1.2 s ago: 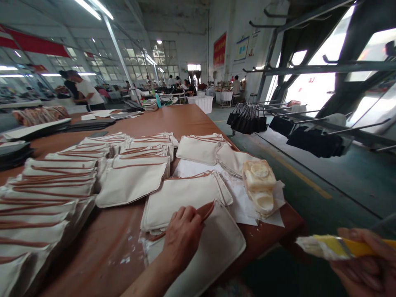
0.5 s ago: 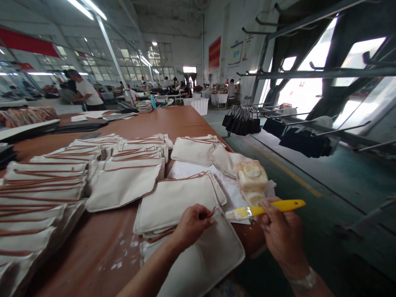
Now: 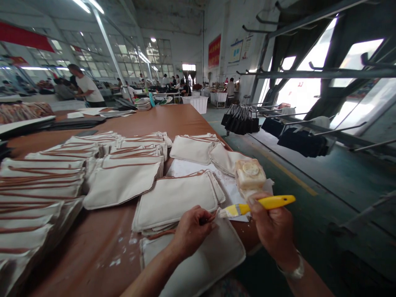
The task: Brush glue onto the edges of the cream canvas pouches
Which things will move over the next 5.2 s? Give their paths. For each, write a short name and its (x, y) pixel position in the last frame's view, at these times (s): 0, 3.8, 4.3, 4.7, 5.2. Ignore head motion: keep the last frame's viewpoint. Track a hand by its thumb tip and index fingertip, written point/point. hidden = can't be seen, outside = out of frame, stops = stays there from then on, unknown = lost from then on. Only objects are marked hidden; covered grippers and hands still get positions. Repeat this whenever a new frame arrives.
yellow-handled glue brush: (256, 206) hidden (264, 198) (270, 200) (281, 213)
cream canvas pouch with brown trim: (195, 254) (117, 189) stops
cream canvas pouch with brown trim: (175, 199) (181, 202) (176, 202) (177, 204) (174, 209)
left hand: (213, 227)/(212, 227) (196, 186)/(195, 178) (199, 186)/(198, 179) (200, 182)/(198, 180) (202, 190)/(199, 192)

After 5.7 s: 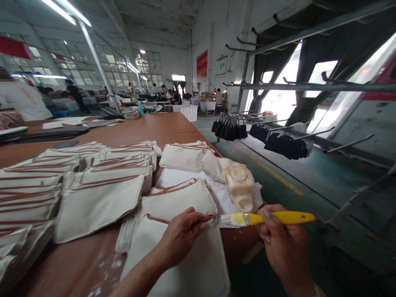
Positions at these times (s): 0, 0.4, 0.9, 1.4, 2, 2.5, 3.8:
yellow-handled glue brush: (266, 219) (263, 216) (273, 220) (260, 241) (307, 219) (278, 208) (257, 214)
cream canvas pouch with brown trim: (176, 260) (182, 267) (174, 246) (167, 240) (196, 257) (141, 255) (97, 208)
cream canvas pouch with brown trim: (179, 200) (179, 200) (179, 200) (179, 200) (179, 200) (179, 200) (152, 255)
left hand: (205, 223)/(208, 229) (208, 228)/(213, 232) (207, 247)/(207, 247) (207, 258)/(209, 252) (215, 236)/(207, 232) (151, 202)/(154, 212) (184, 232)/(184, 234)
right hand: (264, 211)/(260, 215) (254, 209)/(251, 211) (268, 216)/(263, 218) (253, 231)/(249, 237) (297, 213)/(291, 217) (273, 204)/(271, 206) (253, 214)/(248, 209)

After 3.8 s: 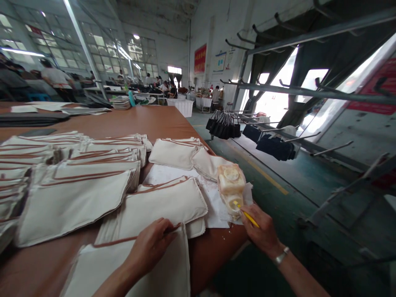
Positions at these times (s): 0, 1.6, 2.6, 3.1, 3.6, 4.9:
yellow-handled glue brush: (247, 216) (243, 216) (242, 207) (250, 227) (251, 231) (242, 228)
cream canvas pouch with brown trim: (130, 268) (124, 272) hidden hidden (135, 264) outside
left hand: (171, 234)/(171, 237) (172, 243)/(171, 246) unknown
right hand: (244, 215)/(239, 211) (241, 213)/(235, 210) (239, 209)/(235, 208) (249, 226)/(240, 223) (250, 230)/(244, 225) (234, 224)/(231, 227)

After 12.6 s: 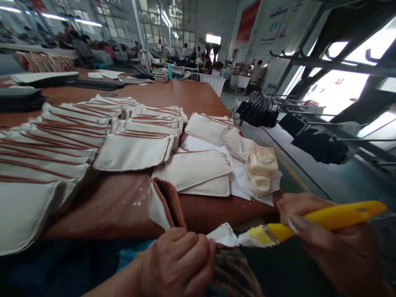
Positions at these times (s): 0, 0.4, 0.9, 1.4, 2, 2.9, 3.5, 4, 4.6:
yellow-handled glue brush: (309, 223) (305, 218) (324, 205) (336, 198) (272, 182) (297, 193) (278, 185) (270, 189) (287, 208)
cream canvas pouch with brown trim: (186, 223) (184, 217) (228, 211) (176, 204) (188, 199) (197, 209) (206, 217) (206, 220) (198, 190)
left hand: (208, 258)/(214, 250) (206, 248)/(211, 243) (233, 151)/(222, 166) (176, 165)/(173, 171) (195, 171)/(193, 178) (215, 186)/(214, 191) (219, 197)/(219, 200) (221, 204)/(220, 208) (228, 224)/(232, 218)
right hand: (284, 213)/(284, 229) (277, 210)/(275, 226) unknown

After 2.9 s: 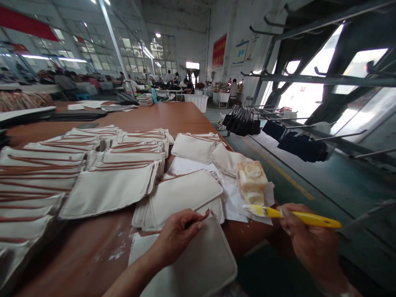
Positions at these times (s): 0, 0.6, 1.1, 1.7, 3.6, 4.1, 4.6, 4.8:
yellow-handled glue brush: (292, 216) (270, 214) (262, 223) (282, 255) hidden hidden (327, 237) (318, 222)
cream canvas pouch with brown trim: (186, 260) (195, 273) (195, 279) (179, 243) (124, 174) stops
cream canvas pouch with brown trim: (184, 194) (184, 194) (184, 194) (184, 194) (185, 198) (190, 190) (188, 201) (187, 209)
left hand: (205, 223)/(205, 228) (208, 240)/(210, 241) (212, 249)/(212, 255) (218, 291)/(224, 273) (191, 172)/(188, 176) (193, 175)/(191, 175) (195, 180)/(194, 179) (195, 187)/(196, 186)
right hand: (283, 214)/(278, 211) (265, 206)/(259, 209) (263, 216)/(259, 223) (266, 247)/(272, 265) unknown

